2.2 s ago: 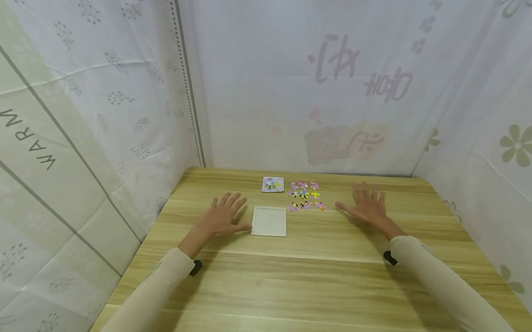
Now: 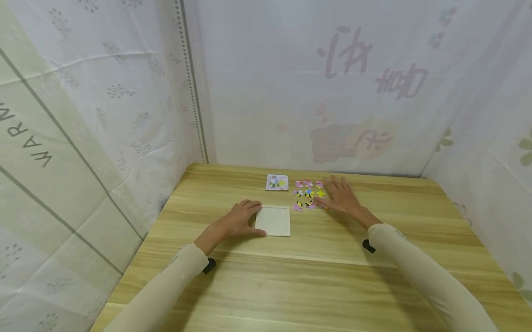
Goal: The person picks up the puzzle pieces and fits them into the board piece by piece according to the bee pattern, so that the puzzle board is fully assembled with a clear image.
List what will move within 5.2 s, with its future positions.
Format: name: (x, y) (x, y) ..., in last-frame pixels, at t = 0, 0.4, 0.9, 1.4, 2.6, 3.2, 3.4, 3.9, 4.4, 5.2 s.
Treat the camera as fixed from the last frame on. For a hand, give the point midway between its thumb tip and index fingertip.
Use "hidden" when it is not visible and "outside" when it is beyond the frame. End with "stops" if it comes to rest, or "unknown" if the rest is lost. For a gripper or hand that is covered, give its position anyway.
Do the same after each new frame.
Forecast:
pink corner puzzle piece with red patch: (299, 184) (299, 184) (299, 184) (299, 183) (295, 190) (285, 200) (280, 202) (269, 210) (263, 212) (262, 212)
right hand: (316, 189) (310, 186) (303, 182) (296, 183) (291, 190) (281, 201) (276, 204) (265, 211) (260, 213) (258, 213)

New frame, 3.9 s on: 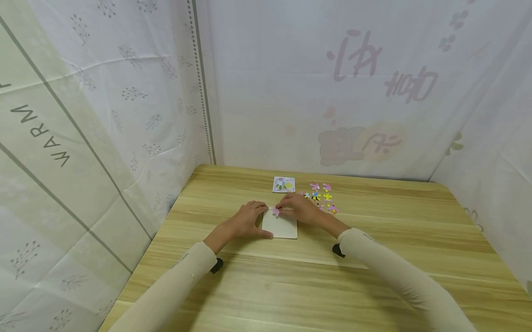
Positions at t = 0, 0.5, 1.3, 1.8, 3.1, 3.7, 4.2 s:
right hand: (272, 212) (267, 214) (266, 214) (267, 214) (305, 185) stops

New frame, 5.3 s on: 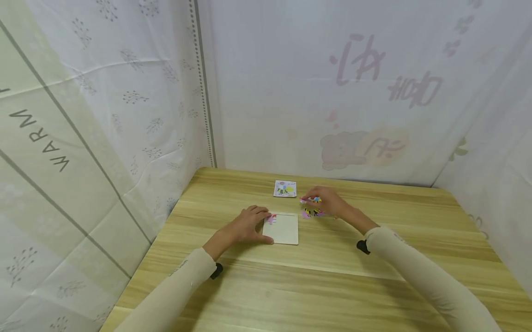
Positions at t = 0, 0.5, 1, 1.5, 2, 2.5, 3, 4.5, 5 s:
pink edge puzzle piece: (304, 201) (294, 211) (283, 216) stops
right hand: (300, 204) (290, 213) (278, 220) (274, 222) (274, 221) (276, 220) (294, 207) (324, 194) (322, 194)

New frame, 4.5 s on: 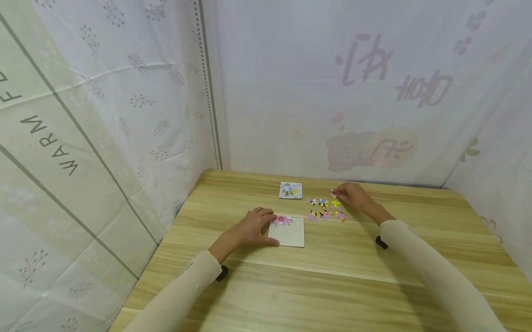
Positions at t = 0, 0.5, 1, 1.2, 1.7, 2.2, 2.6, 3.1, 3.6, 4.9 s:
pink corner puzzle piece with yellow tab: (334, 194) (331, 195) (323, 197) (320, 199) (310, 206) (303, 213) (299, 220) stops
right hand: (330, 195) (328, 196) (320, 201) (317, 203) (308, 210) (300, 217) (295, 221) (292, 224) (291, 225) (307, 205)

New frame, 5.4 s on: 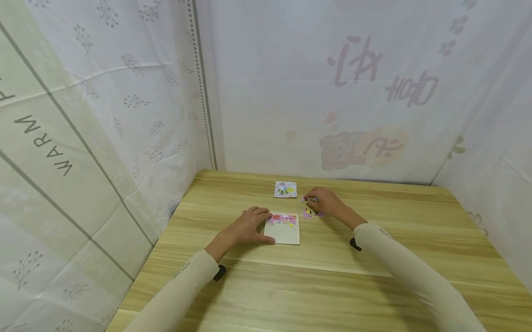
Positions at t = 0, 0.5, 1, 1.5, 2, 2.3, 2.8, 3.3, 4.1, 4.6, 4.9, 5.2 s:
bee face puzzle piece: (307, 200) (302, 203) (295, 210) (289, 216) (277, 222) (274, 225) stops
right hand: (300, 202) (298, 205) (291, 212) (284, 218) (275, 223) (270, 226) (267, 229) (267, 229) (267, 229) (277, 219) (290, 211) (301, 205)

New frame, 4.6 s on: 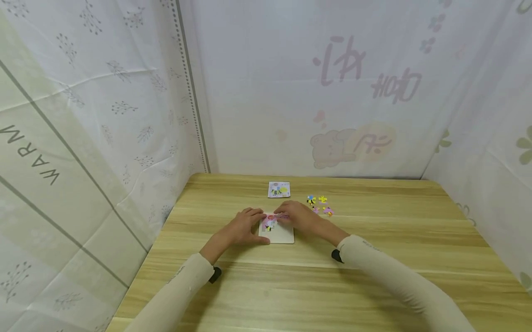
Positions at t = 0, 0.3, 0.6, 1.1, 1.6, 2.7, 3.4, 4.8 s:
striped bee body puzzle piece with blue wing: (312, 199) (312, 199) (311, 199) (311, 199) (310, 199) (297, 207) (285, 218) (275, 228)
right hand: (270, 219) (283, 210) (294, 204) (305, 200) (306, 201) (293, 209) (282, 219) (270, 229)

